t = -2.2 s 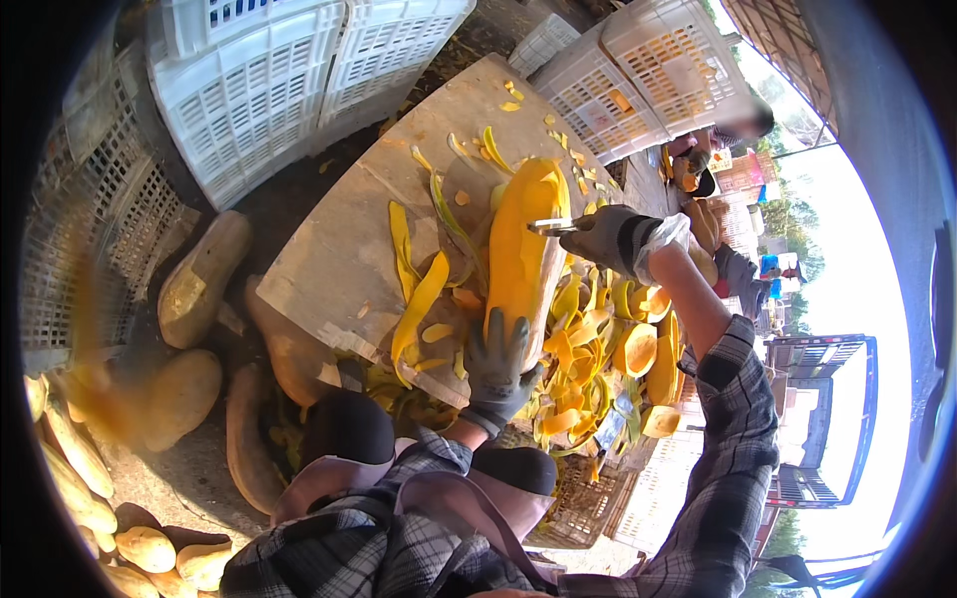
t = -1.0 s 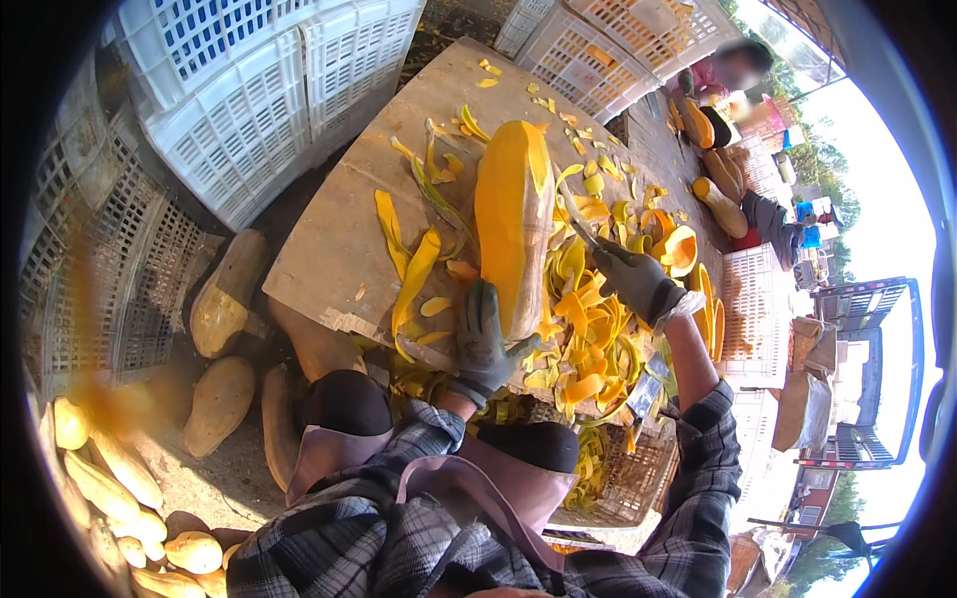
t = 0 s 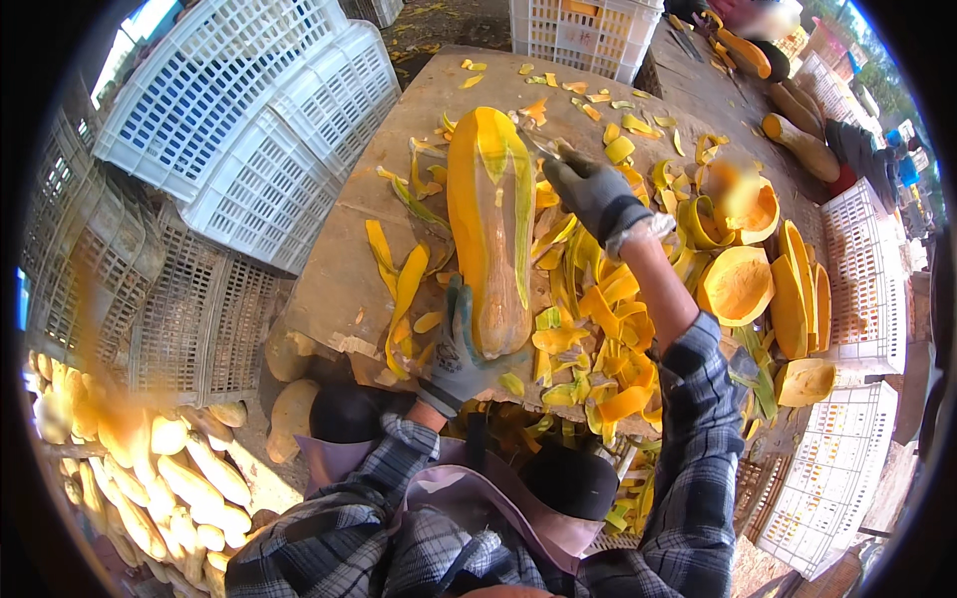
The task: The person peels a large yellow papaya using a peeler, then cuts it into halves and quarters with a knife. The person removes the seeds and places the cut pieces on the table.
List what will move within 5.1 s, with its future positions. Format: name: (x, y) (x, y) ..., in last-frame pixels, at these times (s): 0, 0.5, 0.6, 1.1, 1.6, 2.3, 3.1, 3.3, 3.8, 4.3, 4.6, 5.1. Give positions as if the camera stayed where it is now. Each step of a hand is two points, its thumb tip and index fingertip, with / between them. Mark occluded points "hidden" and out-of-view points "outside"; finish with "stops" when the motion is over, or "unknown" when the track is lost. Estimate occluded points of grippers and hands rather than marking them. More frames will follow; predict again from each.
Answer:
metal Y-shaped peeler: (541, 147) (506, 242) (520, 316) (503, 116) (536, 321) (526, 375) (517, 409) (503, 210) (525, 319) (496, 156) (507, 248) (534, 158)
left hand: (519, 354)/(465, 288) (516, 349)/(466, 280) (515, 347)/(467, 277) (509, 361)/(457, 291) (518, 358)/(466, 286) (534, 351)/(475, 288) (542, 346)/(481, 288) (541, 346)/(482, 290) (542, 341)/(484, 287) (541, 344)/(485, 292) (540, 339)/(483, 285) (539, 348)/(481, 292)
right hand: (548, 165)/(558, 153) (511, 266)/(525, 249) (529, 345)/(539, 318) (507, 128)/(518, 146) (549, 342)/(556, 306) (528, 389)/(547, 348) (528, 408)/(553, 362) (503, 241)/(543, 189) (517, 347)/(559, 317) (489, 175)/(519, 164) (502, 270)/(536, 257) (541, 178)/(563, 175)

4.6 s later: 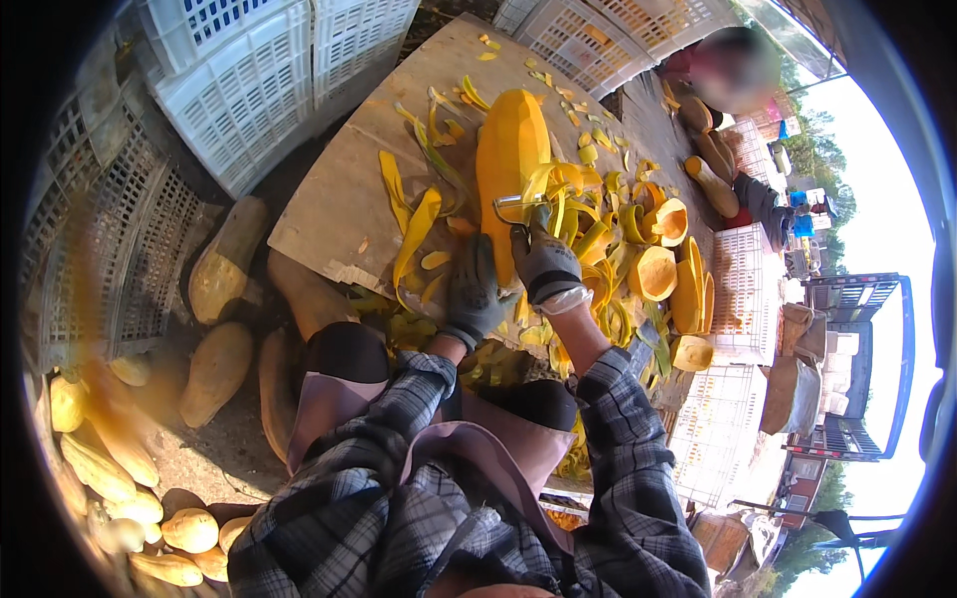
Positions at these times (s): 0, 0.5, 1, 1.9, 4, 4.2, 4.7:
metal Y-shaped peeler: (517, 209) (556, 146) (510, 335) (531, 285) (583, 284) (566, 130) (517, 295)
right hand: (517, 227)/(533, 223) (563, 164)/(567, 165) (525, 346)/(532, 325) (532, 303)/(550, 271) (581, 297)/(576, 282) (567, 140)/(551, 161) (531, 312)/(523, 295)

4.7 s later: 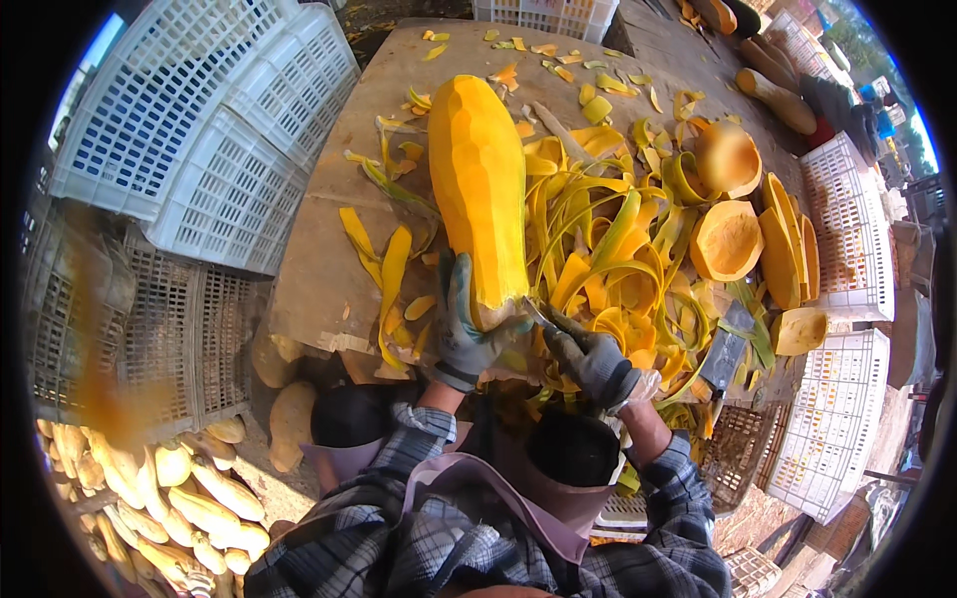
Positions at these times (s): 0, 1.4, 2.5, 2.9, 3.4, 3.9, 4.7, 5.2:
metal Y-shaped peeler: (537, 315) (579, 402) (601, 582) outside hidden outside (716, 376) (711, 387)
pile of papaya peels: (601, 251) (601, 251) (601, 251) (601, 251) (601, 251) (601, 251) (601, 251) (575, 274)
left hand: (523, 321)/(461, 262) (554, 541)/(569, 519) (392, 544)/(450, 509) (432, 482)/(445, 463) (471, 514)/(485, 495) (481, 515)/(496, 500) (397, 363)/(404, 343) (577, 173)/(545, 142)
right hand: (553, 336)/(550, 312) (577, 447)/(613, 376) outside/(658, 543) outside unknown

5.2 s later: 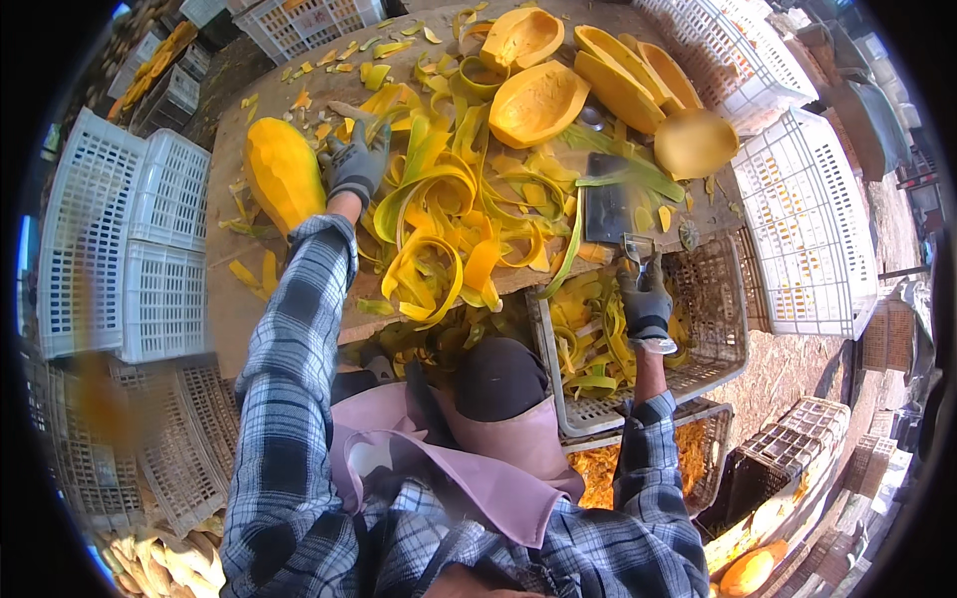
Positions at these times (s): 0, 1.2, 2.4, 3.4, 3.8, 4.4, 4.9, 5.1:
large yellow papaya: (287, 176) (287, 176) (286, 196) (283, 187) (277, 193) stops
metal Y-shaped peeler: (639, 250) hidden (300, 97) (291, 106) (382, 174) (388, 267) (342, 216) (377, 254)
pile of papaya peels: (441, 209) (473, 234) hidden hidden hidden hidden hidden hidden
left hand: (386, 129)/(358, 121) (448, 245)/(427, 200) (348, 255)/(306, 245) (362, 252)/(320, 239) (335, 259)/(308, 245) (312, 267)/(306, 240) (326, 255)/(314, 239) (330, 256)/(316, 241)
right hand: (623, 270)/(655, 252) (455, 171)/(458, 166) (300, 108)/(321, 109) (292, 113)/(318, 109) (387, 184)/(400, 204) (399, 281)/(400, 238) (347, 238)/(357, 194) (386, 282)/(394, 232)

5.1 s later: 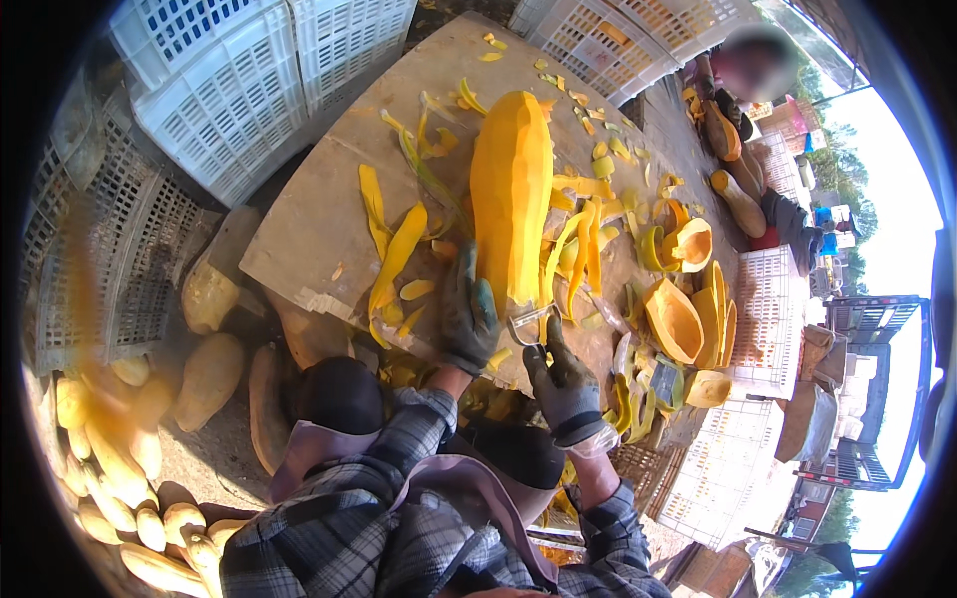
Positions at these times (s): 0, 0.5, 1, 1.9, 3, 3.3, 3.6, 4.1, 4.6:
large yellow papaya: (510, 197) (512, 188) (498, 195) (493, 210) (501, 232) (514, 235) (516, 233) (519, 238) (508, 235)
metal Y-shaped peeler: (531, 324) (533, 291) (555, 154) (568, 261) (541, 306) (557, 330) (541, 262) (537, 319) (529, 307)
left hand: (486, 284)/(471, 249) (493, 283)/(477, 251) (508, 230)/(471, 187) (560, 167)/(562, 155) (570, 205)/(566, 190) (578, 211)/(570, 194) (585, 221)/(572, 207) (580, 220)/(567, 206) (569, 221)/(566, 208)
right hand: (530, 357)/(555, 319) (530, 319)/(553, 292) (555, 163)/(539, 187) (571, 293)/(566, 274) (546, 334)/(560, 302) (558, 361)/(582, 319) (545, 291)/(567, 253) (537, 352)/(568, 308) (524, 338)/(553, 300)

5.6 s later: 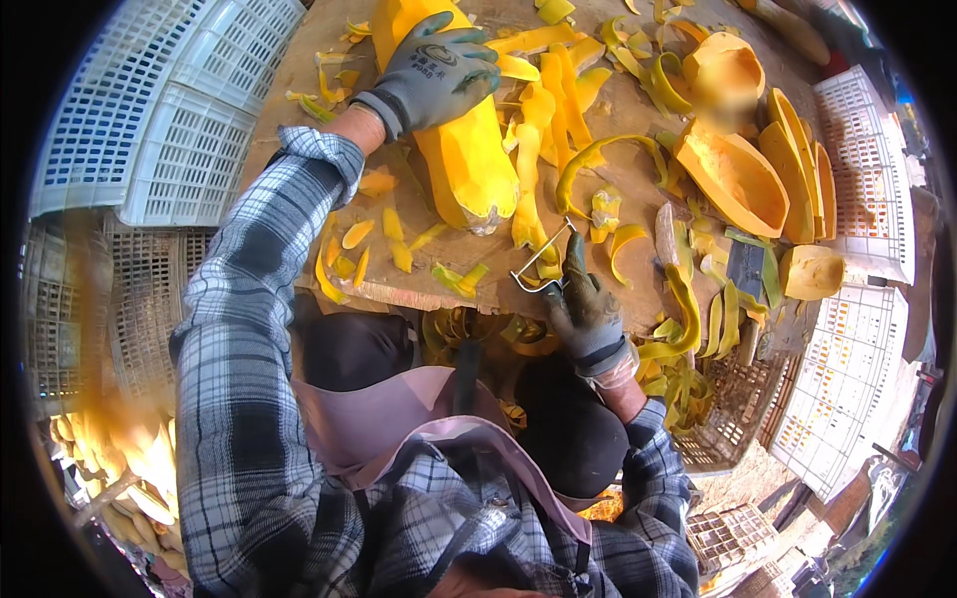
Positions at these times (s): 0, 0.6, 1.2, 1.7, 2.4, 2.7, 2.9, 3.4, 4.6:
large yellow papaya: (453, 132) (469, 131) (488, 129) (490, 127) (466, 128) (475, 127) (469, 119) (469, 116) (469, 85)
metal Y-shaped peeler: (544, 260) (519, 246) (520, 219) (507, 191) (507, 191) (559, 266) (546, 188) (543, 218) (613, 178)
left hand: (489, 78)/(492, 63) (509, 82)/(505, 72) (524, 76)/(513, 74) (531, 75)/(524, 64) (504, 73)/(503, 62) (509, 68)/(508, 59) (502, 68)/(501, 58) (498, 67)/(498, 58) (428, 96)/(417, 66)
right hand: (544, 296)/(575, 234) (534, 277)/(545, 229) (528, 259)/(549, 199) (518, 230)/(538, 175) (513, 230)/(543, 177) (553, 295)/(571, 273) (556, 227)/(559, 224) (546, 257)/(572, 212) (594, 211)/(593, 193)

